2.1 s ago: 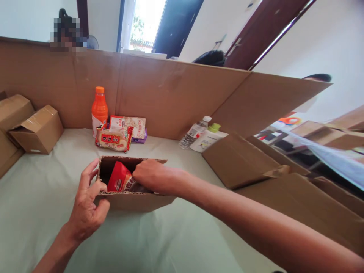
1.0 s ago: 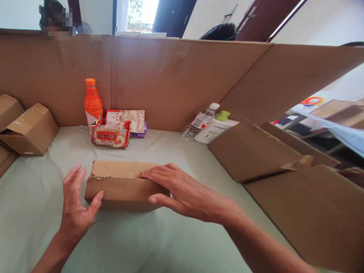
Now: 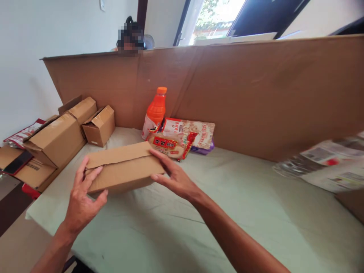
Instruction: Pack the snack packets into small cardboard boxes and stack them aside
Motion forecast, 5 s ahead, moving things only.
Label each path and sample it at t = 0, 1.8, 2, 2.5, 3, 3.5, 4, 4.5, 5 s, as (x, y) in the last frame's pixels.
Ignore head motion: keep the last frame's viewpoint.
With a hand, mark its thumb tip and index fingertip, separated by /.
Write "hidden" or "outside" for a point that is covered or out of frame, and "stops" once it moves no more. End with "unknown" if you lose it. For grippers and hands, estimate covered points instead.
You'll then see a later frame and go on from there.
small cardboard box with plain flaps: (122, 168) (94, 146) stops
small cardboard box with notched flaps: (353, 205) hidden (293, 209) (188, 191) (187, 189) (190, 202) (204, 213) (212, 218) (199, 206)
red and clear rice cracker bag: (169, 145) (169, 145) (169, 145) (169, 145) (184, 145) (194, 156) (208, 171) (211, 177) (235, 172)
left hand: (102, 186)/(101, 168) (161, 215)/(165, 201) (177, 212)/(174, 181) (150, 189)/(157, 179) (152, 188)/(158, 180) (155, 186)/(160, 183) (158, 194)/(168, 198) (160, 205)/(166, 202) (154, 190)/(156, 187)
right hand: (150, 174)/(146, 151) outside (308, 230)/(295, 232) (214, 133)/(203, 133) (201, 148)/(199, 152) (254, 169)/(233, 174) (262, 182)/(250, 194) (255, 186)/(246, 197) (289, 191)/(264, 193)

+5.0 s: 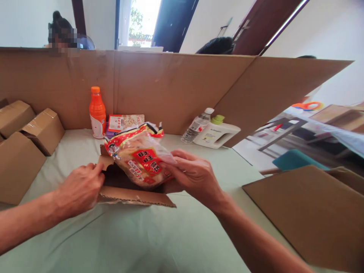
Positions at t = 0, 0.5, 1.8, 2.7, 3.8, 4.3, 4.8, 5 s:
small cardboard box with notched flaps: (134, 190) (131, 192) (133, 179) (134, 174) (60, 129) stops
small cardboard box with clear tape: (307, 212) (307, 212) (307, 212) (307, 212) (307, 212) (307, 212) (199, 173) (146, 177)
red and clear rice cracker bag: (139, 157) (129, 160) (130, 172) hidden hidden hidden hidden hidden
left hand: (95, 190)/(97, 186) (87, 194)/(95, 191) (104, 186)/(107, 163) (110, 183)/(117, 166) (69, 146)/(50, 139) (95, 175)/(93, 163) (117, 192)/(116, 170) (112, 186)/(104, 157)
right hand: (161, 162)/(155, 166) (152, 162)/(147, 169) (158, 198)/(151, 167) (162, 191)/(158, 170) (71, 143)/(70, 145) (239, 164)/(245, 151) (206, 170)/(200, 163) (152, 182)/(150, 181)

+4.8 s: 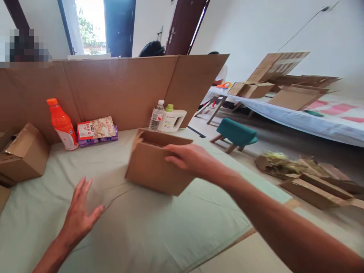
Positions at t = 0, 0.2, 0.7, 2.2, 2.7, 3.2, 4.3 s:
small cardboard box with clear tape: (159, 163) (111, 182) (93, 177) (82, 185) (61, 195) (60, 195) (57, 195)
beige squirrel-print nut pouch: (96, 129) (96, 129) (96, 129) hidden (97, 154) (96, 173) hidden
left hand: (98, 204)/(92, 182) (86, 201)/(70, 175) (82, 200)/(88, 196) (76, 193)/(83, 190) (69, 197)/(75, 194) (71, 197)/(78, 196) (72, 198)/(80, 197)
right hand: (167, 158)/(161, 153) (125, 184)/(124, 183) (137, 169)/(140, 168) unknown

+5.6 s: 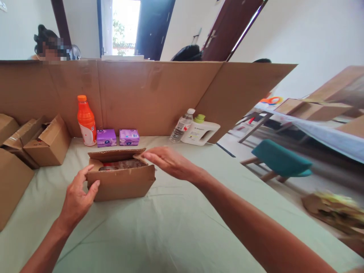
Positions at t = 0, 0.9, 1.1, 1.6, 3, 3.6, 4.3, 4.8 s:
small cardboard box with clear tape: (121, 177) (94, 188) (38, 200) (17, 190) (22, 190) (22, 190) (19, 197) (37, 191)
beige squirrel-print nut pouch: (121, 165) hidden hidden hidden hidden hidden hidden (22, 176)
left hand: (96, 180)/(94, 166) (72, 216)/(74, 197) (25, 236)/(22, 218) (30, 217)/outside (66, 221)/(60, 211) (62, 227)/(62, 217) outside (7, 207)/(26, 190)

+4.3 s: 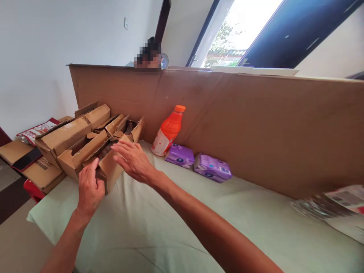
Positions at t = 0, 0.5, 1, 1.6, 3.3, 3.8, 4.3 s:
red and clear rice cracker bag: hidden hidden hidden hidden (135, 111) (135, 115) (128, 119)
beige squirrel-print nut pouch: hidden (114, 151) (105, 167) (120, 123) (207, 165) stops
left hand: (96, 177)/(99, 159) (103, 169)/(115, 163) (98, 178)/(105, 182) (94, 174)/(105, 175) (135, 119)/(131, 116) (135, 123)/(131, 120) (132, 111)/(127, 111)
right hand: (114, 160)/(110, 153) (122, 156)/(116, 155) (110, 149)/(108, 151) (149, 103)/(141, 100) (173, 175)/(167, 174) (166, 162)/(161, 153) (138, 129)/(132, 127)

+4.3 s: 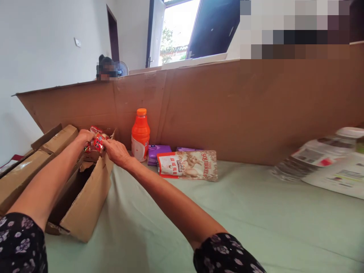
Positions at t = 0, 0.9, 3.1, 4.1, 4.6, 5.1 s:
small cardboard box with plain flaps: (28, 208) (28, 208) (52, 193) (70, 193) (62, 189) (61, 189)
red and white snack packet: hidden hidden (165, 145) (158, 151) stops
red and clear rice cracker bag: (97, 141) (180, 172) (202, 188) stops
small red snack pouch: hidden hidden hidden hidden (75, 135) (155, 153)
left hand: (100, 132)/(95, 132) (94, 176)/(96, 164) (48, 169)/(58, 166) (85, 159)/(83, 157) (78, 153)/(81, 154) (76, 153)/(80, 147)
right hand: (109, 149)/(102, 149) (192, 175)/(190, 161) (167, 129)/(162, 128) (81, 155)/(84, 152) (80, 132)/(82, 134) (166, 144)/(164, 150)

